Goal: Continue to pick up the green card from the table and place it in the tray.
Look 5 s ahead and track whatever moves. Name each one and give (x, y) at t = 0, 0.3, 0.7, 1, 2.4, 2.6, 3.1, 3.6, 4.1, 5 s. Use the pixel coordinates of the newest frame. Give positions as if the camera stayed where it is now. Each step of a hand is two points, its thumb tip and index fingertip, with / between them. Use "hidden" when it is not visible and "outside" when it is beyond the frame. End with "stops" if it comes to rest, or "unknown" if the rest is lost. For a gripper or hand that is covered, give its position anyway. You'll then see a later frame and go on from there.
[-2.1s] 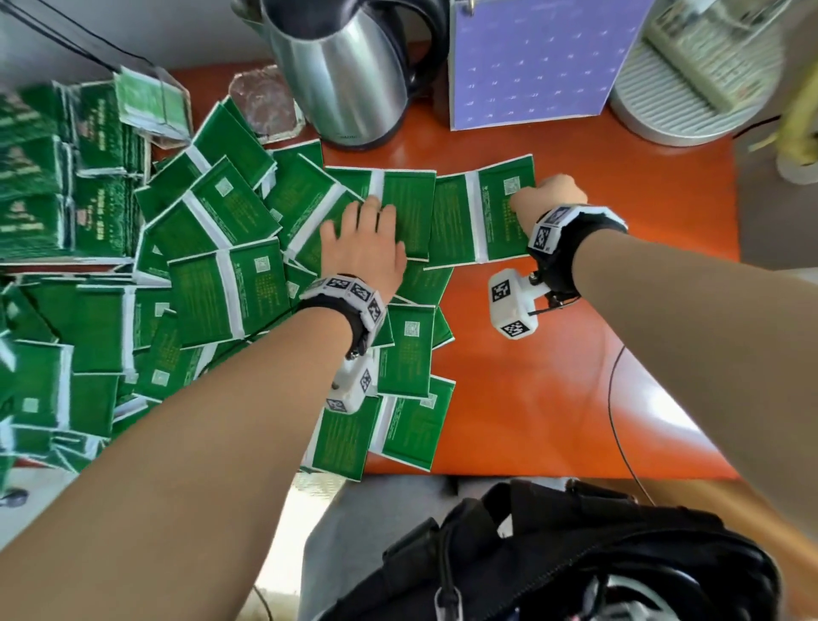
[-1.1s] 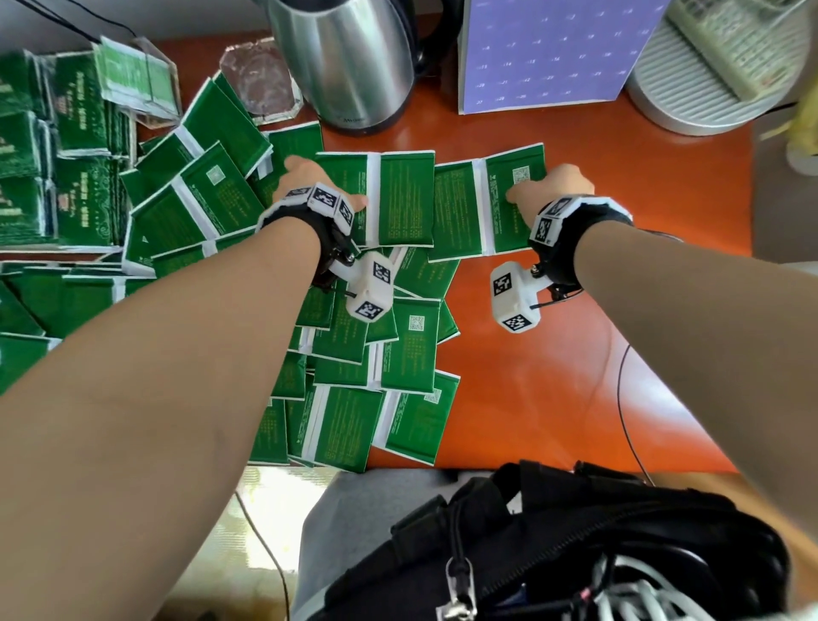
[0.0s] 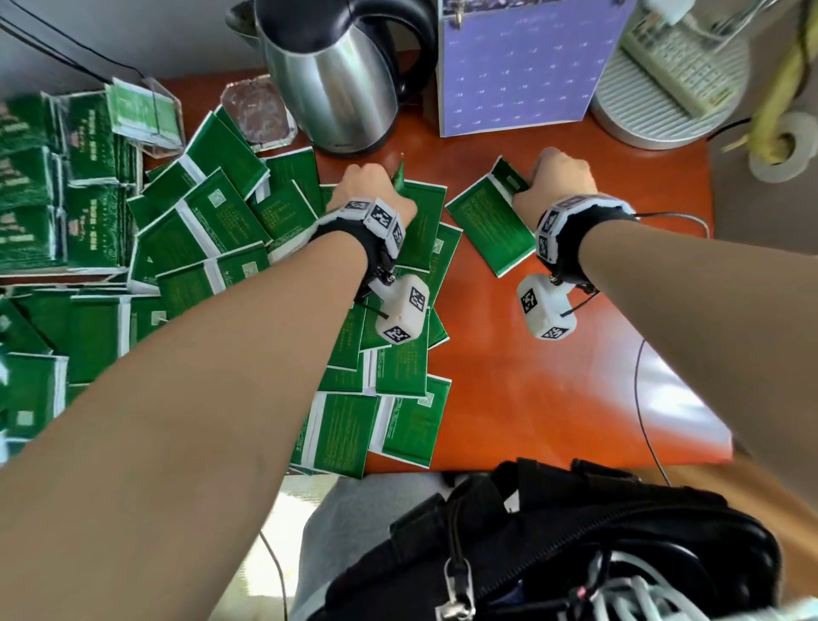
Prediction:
green card with white stripe: (412, 218) (417, 208) (420, 208) (418, 206) hidden hidden hidden outside outside outside
green card with white stripe: (496, 220) (482, 214) (491, 215) (493, 214) hidden hidden hidden outside outside (26, 239)
left hand: (400, 208)/(383, 199) (441, 259)/(397, 188) (427, 252)/(400, 191) (403, 234)/(393, 189) unknown
right hand: (532, 195)/(539, 178) (471, 261)/(497, 182) (476, 229)/(485, 178) (490, 215)/(487, 179) unknown

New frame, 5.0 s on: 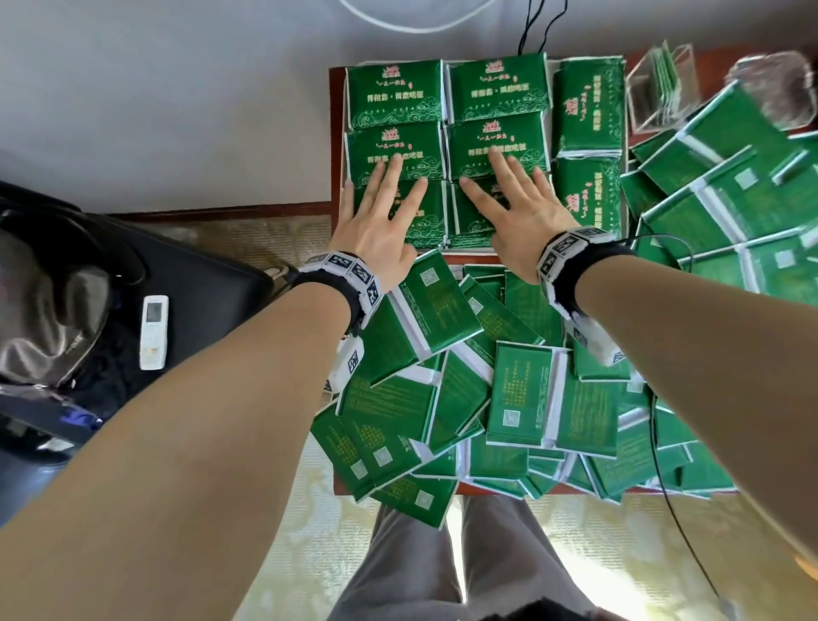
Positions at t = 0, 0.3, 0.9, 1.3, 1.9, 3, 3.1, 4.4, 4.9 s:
left hand: (401, 242)/(420, 178) (409, 247)/(422, 171) outside outside outside outside outside outside outside
right hand: (505, 230)/(465, 175) (490, 236)/(473, 172) outside outside outside outside outside outside outside

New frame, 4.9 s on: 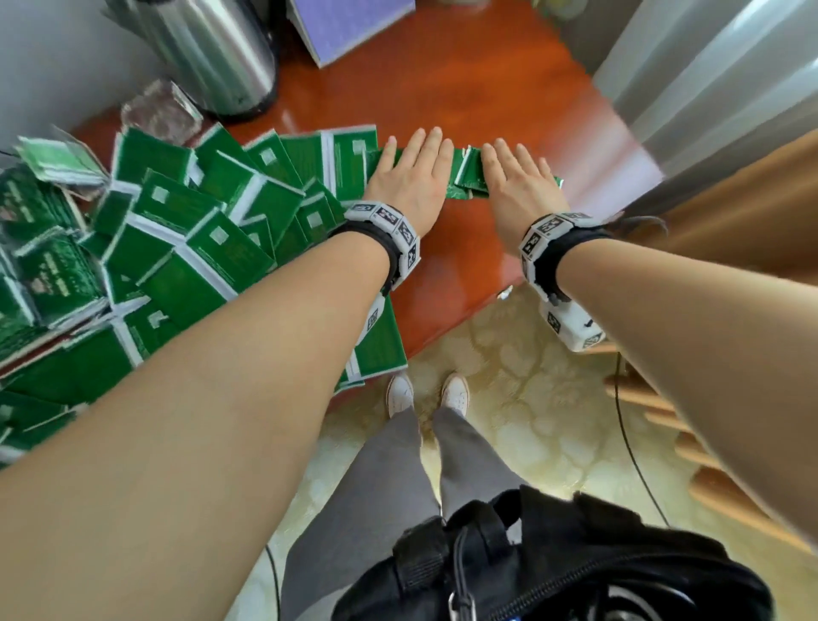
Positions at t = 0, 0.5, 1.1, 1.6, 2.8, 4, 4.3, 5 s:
green card with white stripe: (415, 173) outside outside (47, 276) (61, 279) stops
green card with white stripe: (501, 173) outside outside (18, 209) (35, 216) (27, 201) stops
left hand: (420, 176)/(442, 134) outside outside (53, 285)/outside (92, 261)/(19, 274) (147, 186)/(90, 113) (233, 167)/(195, 77) (262, 217)/(273, 180)
right hand: (508, 198)/(494, 143) outside outside (53, 170)/outside (62, 196)/outside (229, 144)/(191, 97) (347, 149)/(312, 86) (382, 191)/(379, 171)

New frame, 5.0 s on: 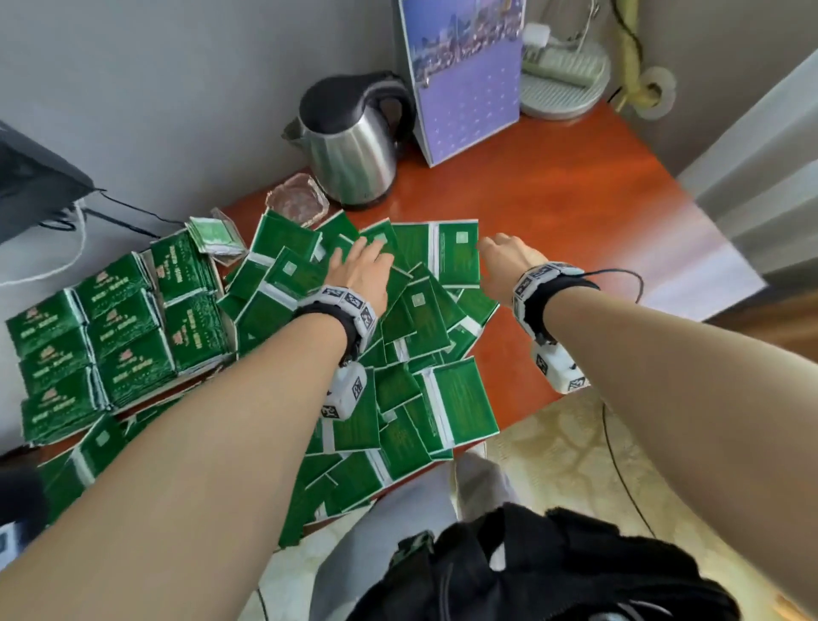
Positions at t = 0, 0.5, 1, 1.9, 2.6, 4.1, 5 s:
green card with white stripe: (383, 284) (391, 287) (404, 285) (463, 231) (469, 223) (424, 9) hidden
green card with white stripe: (414, 320) (419, 314) (439, 282) (522, 251) (538, 224) (567, 20) hidden
left hand: (375, 289)/(386, 255) (374, 299)/(394, 265) (416, 272)/(408, 253) (457, 251)/(457, 227) (458, 240)/(474, 209) (394, 37)/outside unknown
right hand: (488, 273)/(484, 252) (416, 291)/(442, 288) (442, 277)/(456, 276) (530, 216)/(520, 211) (541, 234)/(548, 211) (585, 53)/outside unknown

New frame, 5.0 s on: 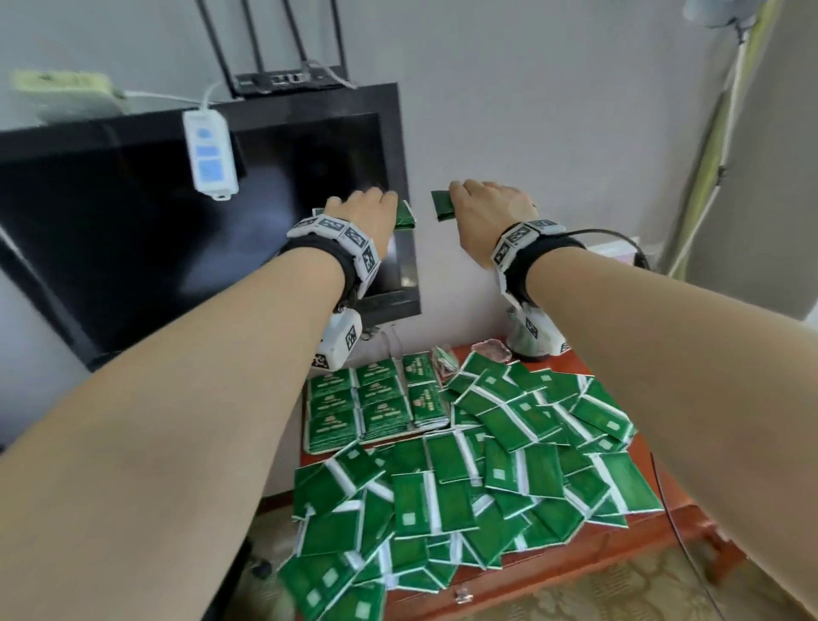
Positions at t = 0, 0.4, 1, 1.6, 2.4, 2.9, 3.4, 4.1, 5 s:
green card with white stripe: (386, 215) (270, 274) (311, 358) (334, 376) stops
green card with white stripe: (454, 205) (319, 260) (347, 344) (373, 372) stops
left hand: (367, 235)/(386, 200) (252, 295)/(272, 261) (303, 369)/(316, 345) (327, 388)/(338, 361) (351, 395)/(345, 367) (350, 396)/(346, 373) (347, 391)/(342, 361) (419, 369)/(419, 327) (596, 380)/(601, 354)
right hand: (474, 215)/(462, 201) (332, 270)/(326, 258) (358, 342)/(348, 335) (382, 370)/(371, 356) (382, 392)/(365, 364) (382, 394)/(361, 364) (381, 389)/(363, 358) (442, 353)/(445, 330) (712, 390)/(702, 379)

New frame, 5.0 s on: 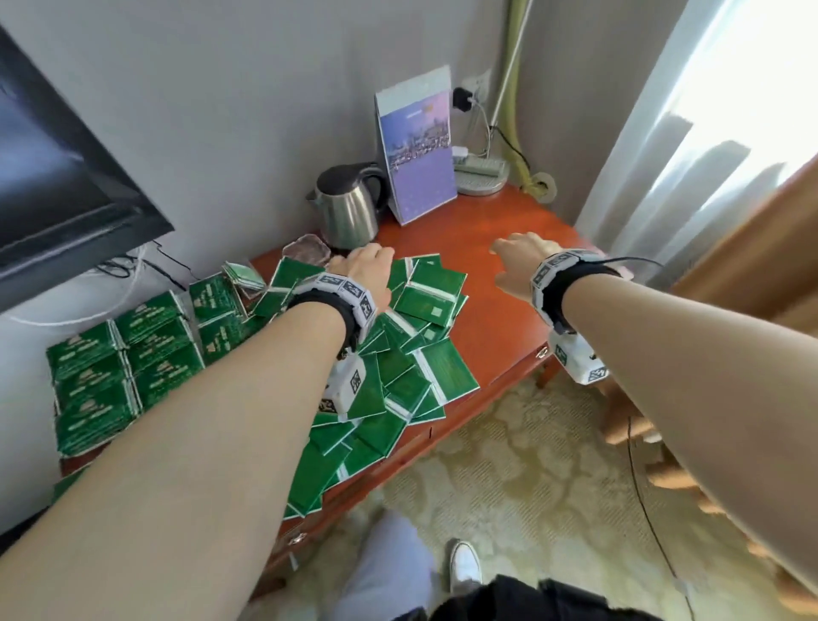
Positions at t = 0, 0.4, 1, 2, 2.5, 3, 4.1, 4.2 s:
green card with white stripe: hidden (354, 337) (349, 342) (361, 325) (382, 301) (372, 308) (155, 130) (24, 100)
green card with white stripe: (431, 293) (431, 293) (423, 292) (433, 302) (429, 300) (432, 301) (240, 114) (159, 93)
left hand: (383, 286)/(389, 248) (354, 319)/(371, 300) (355, 340)/(358, 320) (370, 311)/(354, 299) (377, 315)/(376, 293) (375, 326)/(381, 293) (129, 159)/(141, 96) outside/(7, 55)
right hand: (503, 269)/(498, 254) (457, 305)/(454, 299) (435, 283)/(427, 280) (431, 282)/(420, 270) (433, 286)/(424, 278) (441, 318)/(420, 287) (282, 129)/(230, 79) (220, 107)/(141, 45)

